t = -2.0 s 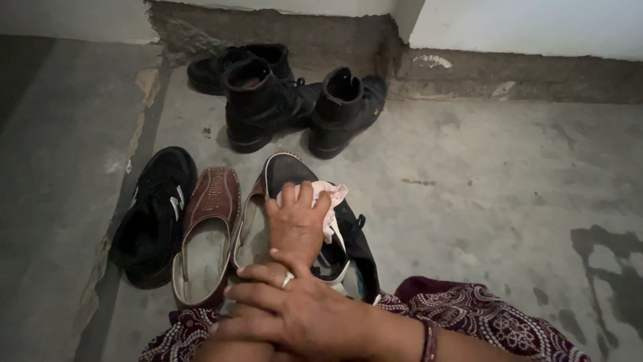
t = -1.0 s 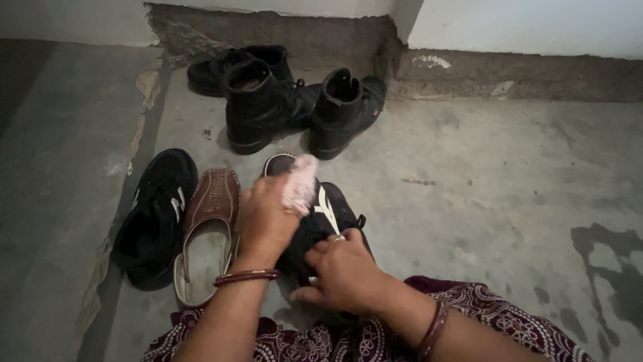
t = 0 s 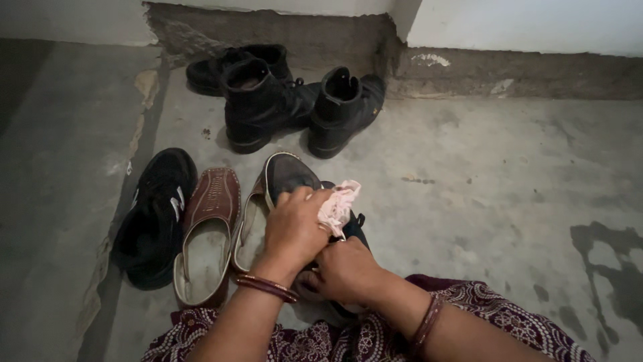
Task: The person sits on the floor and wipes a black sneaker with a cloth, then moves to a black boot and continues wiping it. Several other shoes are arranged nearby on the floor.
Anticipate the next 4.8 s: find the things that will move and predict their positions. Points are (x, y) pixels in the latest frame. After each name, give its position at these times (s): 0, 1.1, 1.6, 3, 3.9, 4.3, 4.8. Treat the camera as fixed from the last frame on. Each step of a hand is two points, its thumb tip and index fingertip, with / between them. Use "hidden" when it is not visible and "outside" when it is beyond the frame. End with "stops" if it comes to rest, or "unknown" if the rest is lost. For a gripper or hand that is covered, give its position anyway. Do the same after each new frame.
pale pink cloth: (338, 206) (303, 188) (293, 184) (297, 184) (336, 201) (293, 184) (320, 192)
left hand: (330, 222)/(329, 190) (303, 207)/(294, 180) (290, 203)/(285, 174) (289, 204)/(287, 172) (325, 217)/(329, 186) (288, 203)/(283, 171) (314, 211)/(312, 178)

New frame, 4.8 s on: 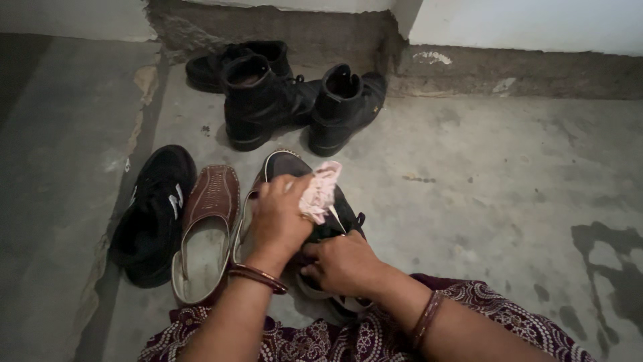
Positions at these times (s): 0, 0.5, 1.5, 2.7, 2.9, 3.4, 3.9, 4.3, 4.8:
pale pink cloth: (320, 191) (337, 201) (333, 199) (337, 202) (339, 200) (350, 204) (313, 191) (343, 202) (348, 202)
left hand: (312, 210)/(311, 177) (325, 210)/(329, 184) (318, 215)/(327, 181) (327, 211)/(334, 184) (323, 210)/(333, 184) (339, 218)/(344, 187) (307, 208)/(306, 177) (330, 214)/(337, 186) (340, 216)/(342, 185)

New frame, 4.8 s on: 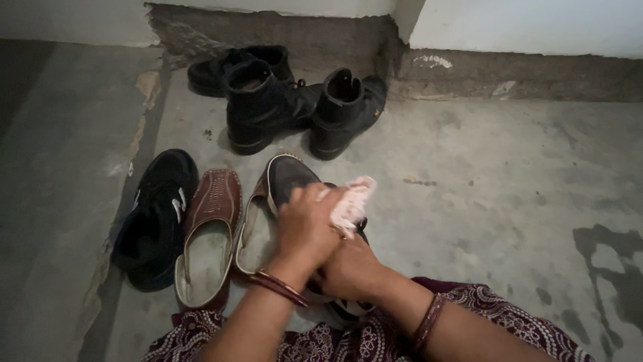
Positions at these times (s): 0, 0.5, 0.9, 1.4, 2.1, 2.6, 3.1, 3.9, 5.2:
pale pink cloth: (351, 205) (318, 195) (338, 200) (350, 206) (351, 205) (307, 184) (336, 209) (340, 193) (340, 200)
left hand: (343, 220)/(345, 188) (310, 218)/(311, 182) (326, 217)/(331, 186) (340, 220)/(344, 188) (341, 218)/(342, 186) (302, 202)/(296, 175) (336, 217)/(331, 189) (338, 201)/(323, 171) (319, 240)/(315, 220)
right hand: (312, 273)/(310, 252) (309, 277)/(315, 264) (312, 278)/(324, 265) (313, 271)/(318, 260) (310, 271)/(316, 259) (304, 250)/(316, 235) (320, 239)/(340, 163) (344, 212)/(341, 176) (337, 212)/(347, 182)

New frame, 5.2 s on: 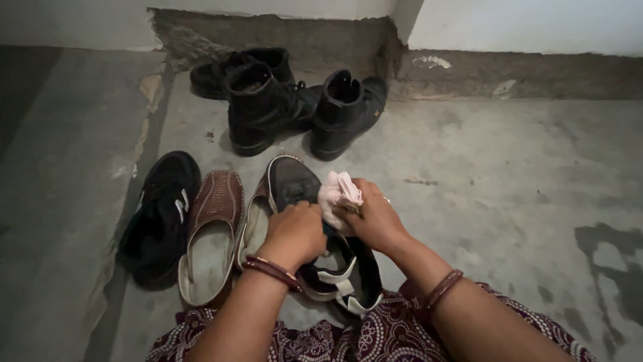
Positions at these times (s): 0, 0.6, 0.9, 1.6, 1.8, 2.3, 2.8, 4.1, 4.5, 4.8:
pale pink cloth: (340, 198) (339, 201) (338, 201) (337, 201) (339, 194) (329, 193) (337, 189) (347, 186) (321, 194) (340, 186)
left hand: (320, 238)/(315, 218) (312, 237)/(314, 221) (310, 231)/(315, 220) (310, 231)/(315, 221) (308, 233)/(315, 218) (306, 238)/(313, 221) (304, 240)/(312, 222) (315, 243)/(304, 208) (314, 242)/(304, 210) (317, 241)/(309, 212)
right hand: (337, 210)/(347, 181) (336, 214)/(348, 185) (336, 215)/(349, 185) (335, 215)/(349, 186) (342, 205)/(352, 177) (332, 204)/(339, 176) (342, 201)/(347, 174) (351, 199)/(358, 175) (323, 203)/(329, 179) (347, 197)/(353, 171)

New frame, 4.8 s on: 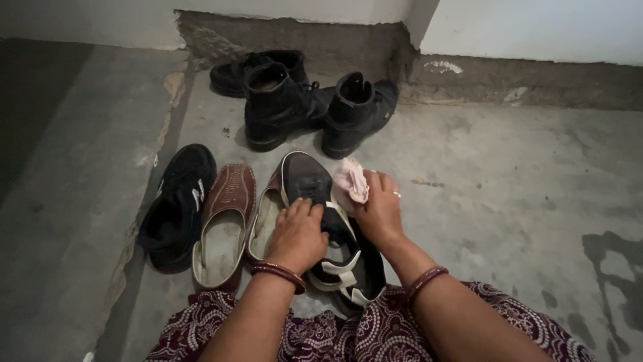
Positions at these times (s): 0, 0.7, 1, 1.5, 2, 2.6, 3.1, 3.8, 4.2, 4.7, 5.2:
pale pink cloth: (350, 183) (350, 183) (338, 182) (337, 181) (344, 183) (349, 183) (345, 183) (343, 187) (359, 184) (358, 187) (371, 190)
left hand: (326, 235)/(318, 207) (326, 227)/(328, 215) (328, 222)/(327, 214) (333, 215)/(323, 217) (332, 216)/(318, 225) (321, 222)/(327, 212) (329, 225)/(332, 228) (325, 229)/(326, 233) (325, 230)/(327, 234) (356, 241)/(346, 249) (356, 242)/(339, 229)
right hand: (355, 194)/(362, 170) (355, 193)/(362, 171) (346, 193)/(350, 169) (344, 200)/(347, 174) (355, 196)/(354, 170) (354, 198)/(359, 172) (341, 195)/(360, 177) (341, 193)/(358, 180) (349, 199)/(367, 182) (354, 197)/(366, 178) (366, 196)/(384, 184)

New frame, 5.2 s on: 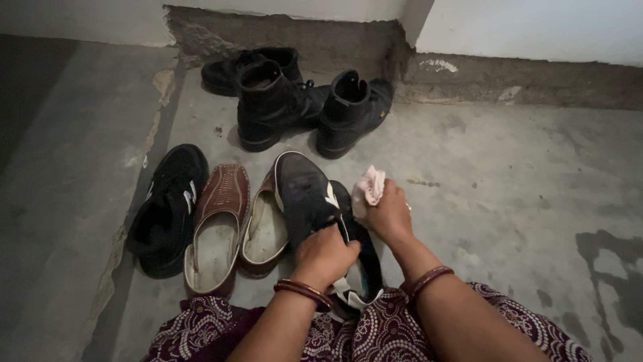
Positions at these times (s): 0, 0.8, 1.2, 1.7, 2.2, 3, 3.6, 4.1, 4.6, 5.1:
pale pink cloth: (368, 189) (372, 199) (371, 200) (394, 190) (423, 155) (403, 165) (388, 169) (384, 175) (326, 192) (345, 185)
black sneaker with white stripes: (312, 219) (319, 195) (310, 197) (351, 186) (362, 175) (372, 216) stops
black sneaker with white stripes: (362, 247) (362, 247) (362, 247) (362, 247) (362, 247) (325, 225) (326, 221) (323, 222) stops
left hand: (353, 243)/(336, 230) (340, 236)/(338, 208) (328, 219)/(318, 191) (364, 226)/(363, 200) (389, 231)/(382, 198) (369, 285)/(356, 250) (342, 266)/(354, 222) (358, 283)/(358, 257) (362, 286)/(355, 263) (299, 246)/(293, 248)
right hand: (363, 196)/(381, 183) (366, 202)/(371, 197) (366, 205)/(375, 199) (368, 191)/(369, 181) (413, 162)/(428, 156) (398, 166)/(415, 159) (381, 176)/(399, 161) (376, 185)/(395, 174) (332, 211)/(330, 185) (358, 204)/(352, 177)

